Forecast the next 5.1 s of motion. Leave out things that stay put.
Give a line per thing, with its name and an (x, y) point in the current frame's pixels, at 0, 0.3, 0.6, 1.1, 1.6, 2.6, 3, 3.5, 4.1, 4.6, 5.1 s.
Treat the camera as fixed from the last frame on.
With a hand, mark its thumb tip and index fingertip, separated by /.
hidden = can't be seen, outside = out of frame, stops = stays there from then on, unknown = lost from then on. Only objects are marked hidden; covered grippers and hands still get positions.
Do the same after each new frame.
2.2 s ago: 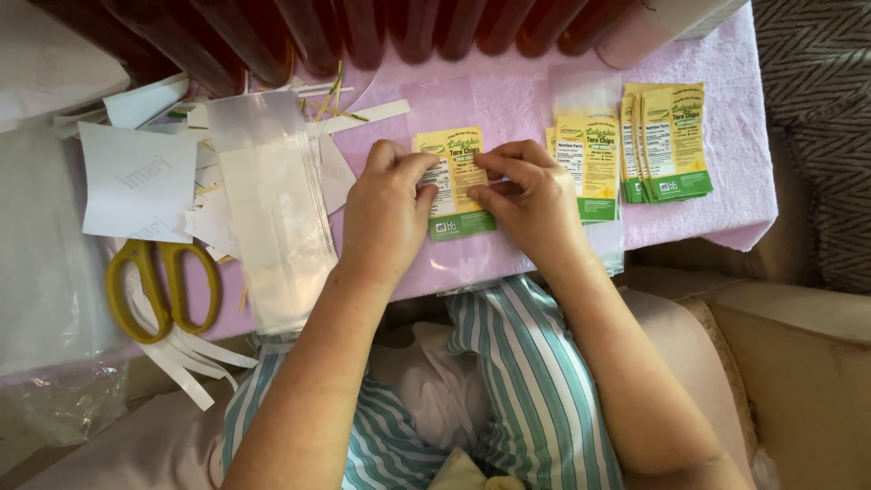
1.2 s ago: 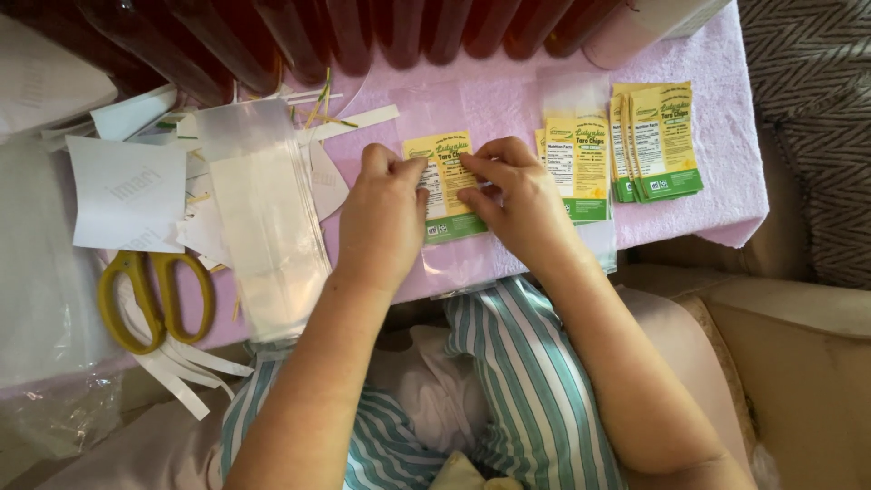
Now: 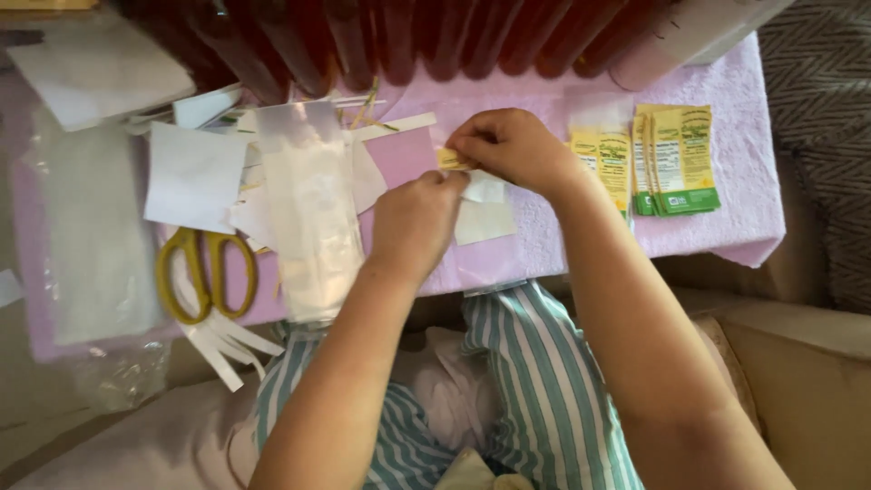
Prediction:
yellow and green taro chips label: (457, 159) (461, 170) (469, 194) (458, 193) (461, 193) (557, 172) (591, 177) (589, 167) stops
clear plastic bag: (482, 204) (482, 204) (482, 204) (482, 204) (482, 204) (560, 175) (594, 191) (593, 186) (593, 176) stops
white label backing paper: (482, 186) (492, 213) (494, 297) (160, 197) (84, 121) hidden hidden hidden hidden hidden hidden
white paper sheet with faint print: (195, 178) (195, 178) (195, 178) (205, 170) (128, 146) (96, 68) (96, 68) (96, 68) hidden hidden hidden
yellow and green taro chips label: (683, 159) (683, 159) (683, 159) (683, 159) (683, 159) (683, 159) (683, 159) (683, 159) (688, 155) (721, 162) (530, 219)
clear plastic bag: (310, 211) (310, 211) (310, 211) (310, 211) (310, 211) (310, 211) (310, 211) (317, 215) (467, 187) (476, 189) (469, 169)
left hand: (450, 198)/(460, 192) (472, 221)/(468, 228) (455, 278)/(473, 283) (179, 188)/(155, 178) (92, 163)/(21, 168) (77, 107)/(1, 87) (320, 203)/(279, 195) (310, 207)/(259, 192) (448, 193)/(438, 172) (455, 189)/(434, 140) (492, 178)/(497, 175)
right hand: (460, 143)/(451, 145) (460, 150)/(455, 145) (459, 165)/(454, 147) (438, 188)/(445, 150) (442, 188)/(449, 150) (558, 173)/(594, 112) (568, 188)/(613, 147) (557, 191)/(614, 143) (673, 162)/(713, 135) (736, 152)/(758, 151) (518, 196)/(533, 167)

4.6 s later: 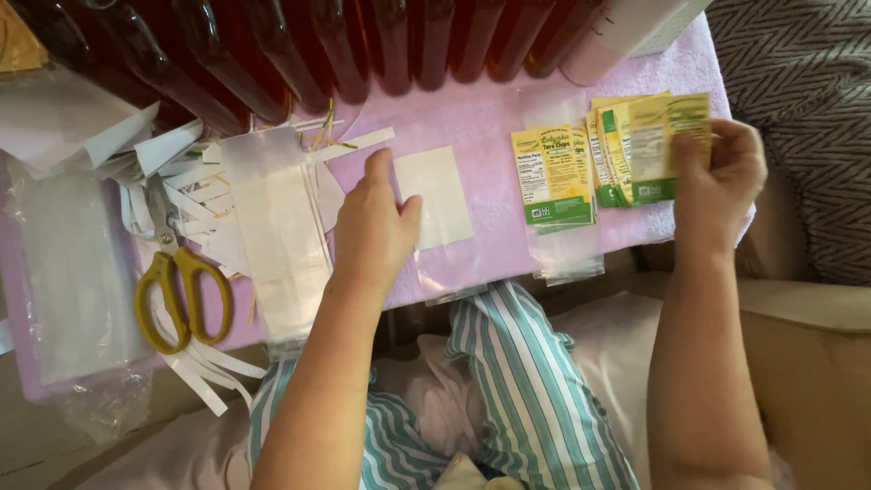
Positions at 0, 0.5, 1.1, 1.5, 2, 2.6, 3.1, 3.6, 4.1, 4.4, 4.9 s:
yellow and green taro chips label: (670, 147) (471, 223) (456, 246) (456, 249) (457, 245) (459, 238) stops
clear plastic bag: (433, 197) (386, 179) stops
left hand: (411, 200)/(385, 154) (431, 187)/(435, 184) (423, 221)/(430, 219) (422, 222)/(429, 223) (423, 218)/(422, 226) (418, 219)/(418, 230) (415, 219)/(417, 230) stops
right hand: (684, 135)/(703, 132) (460, 202)/(473, 173) (433, 221)/(443, 214) (434, 223)/(444, 215) (434, 220)/(443, 212) (439, 221)/(446, 217) (436, 224)/(444, 220) (436, 222)/(444, 216) (443, 217)/(449, 211) stops

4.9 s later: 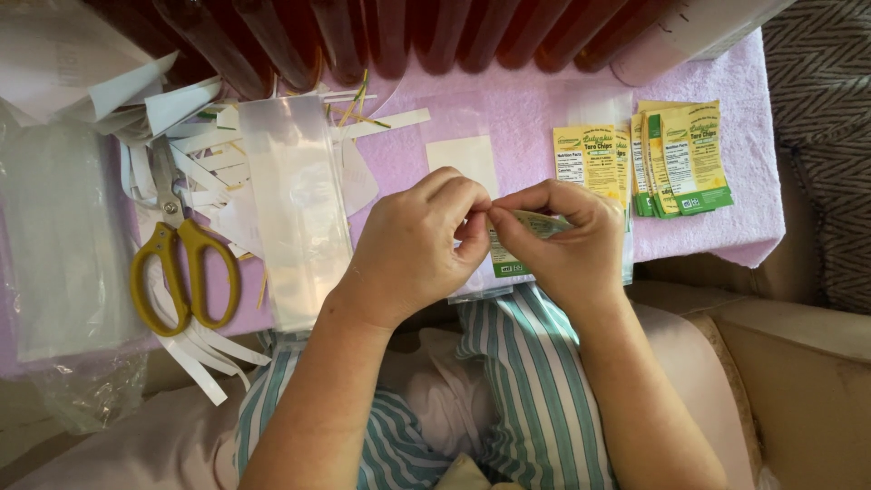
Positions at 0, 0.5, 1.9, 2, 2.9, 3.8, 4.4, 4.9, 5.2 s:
yellow and green taro chips label: (519, 241) (521, 236) (512, 164) (503, 208) (502, 144) (526, 147) (486, 192) (470, 184) (468, 186)
white label backing paper: hidden hidden hidden hidden (498, 141) (521, 144) hidden hidden hidden
left hand: (474, 212)/(474, 221) (475, 205)/(474, 220) (472, 213)/(470, 222) (483, 212)/(481, 218) (463, 167)/(466, 176) (468, 163)/(491, 141) (464, 185)/(464, 182) (442, 204)/(445, 179) (443, 211)/(443, 181)
right hand: (489, 214)/(498, 206) (492, 212)/(499, 205) (522, 193)/(576, 145) (519, 208)/(527, 162) (530, 186)/(524, 182) (530, 182)/(526, 141) (482, 175)/(484, 171) (489, 189)/(508, 154) (486, 192)/(504, 160)

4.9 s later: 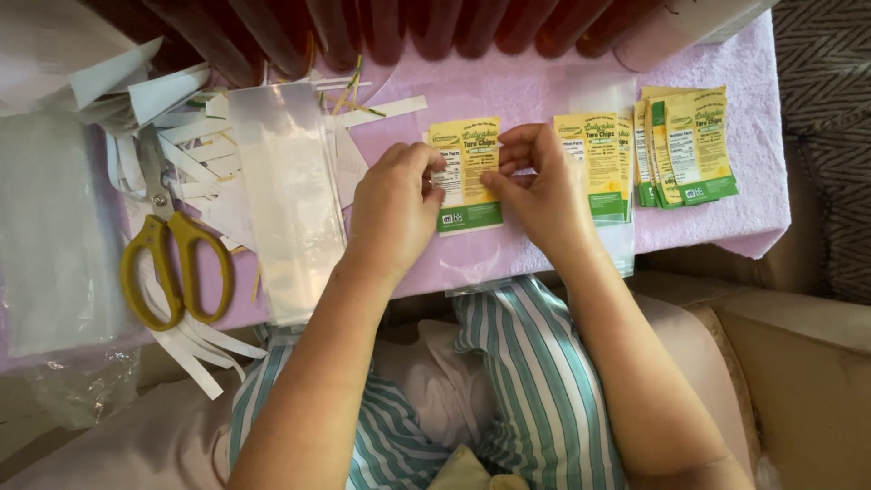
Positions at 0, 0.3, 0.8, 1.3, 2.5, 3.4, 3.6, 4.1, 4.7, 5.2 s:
yellow and green taro chips label: (465, 174) (463, 176) (461, 177) (462, 178) (462, 177) (439, 144) (458, 168) (443, 181) (457, 173) (600, 163)
clear plastic bag: (467, 185) (467, 185) (467, 185) (467, 185) (467, 185) (467, 185) (467, 185) (467, 185) (463, 181) (600, 175)
white label backing paper: hidden hidden hidden hidden hidden (470, 171) (471, 234) outside (45, 57) (37, 55)
left hand: (437, 195)/(440, 169) (438, 201)/(438, 170) (437, 206)/(436, 168) (439, 205)/(438, 156) (438, 200)/(421, 131) (445, 187)/(450, 186) (445, 251)/(450, 257) (154, 84)/(137, 83) (86, 90)/(113, 95) (311, 191)/(233, 155)
right hand: (485, 179)/(504, 142) (481, 182)/(500, 149) (480, 182)/(489, 156) (484, 182)/(486, 152) (488, 183)/(480, 128) (447, 124)/(434, 132) (447, 131)/(437, 130) (421, 213)/(430, 148) (442, 220)/(473, 126) (604, 176)/(634, 119)

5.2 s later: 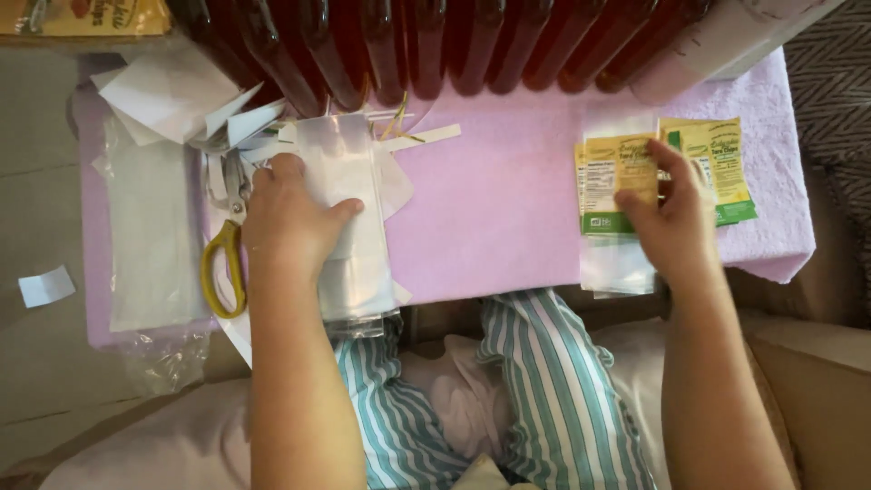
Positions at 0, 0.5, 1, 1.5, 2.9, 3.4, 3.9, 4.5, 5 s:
yellow and green taro chips label: (717, 167) (724, 154) (726, 167) (741, 177) (543, 259) stops
clear plastic bag: (347, 225) (347, 222) (483, 206) (491, 202) (485, 180) stops
left hand: (358, 203)/(296, 173) (330, 200)/(292, 193) (458, 198)/(457, 194) (463, 189)/(440, 139) (505, 229)/(512, 229) (510, 225)/(512, 225) (506, 215)/(503, 227) (502, 216)/(502, 229) (502, 223)/(507, 232)
right hand: (623, 196)/(650, 145) (677, 184)/(688, 155) (714, 175)/(758, 162) (766, 168)/(769, 163) (510, 224)/(522, 216) (508, 222)/(521, 217) (515, 219)/(521, 213) (514, 219)/(520, 218) (512, 225)/(523, 222)

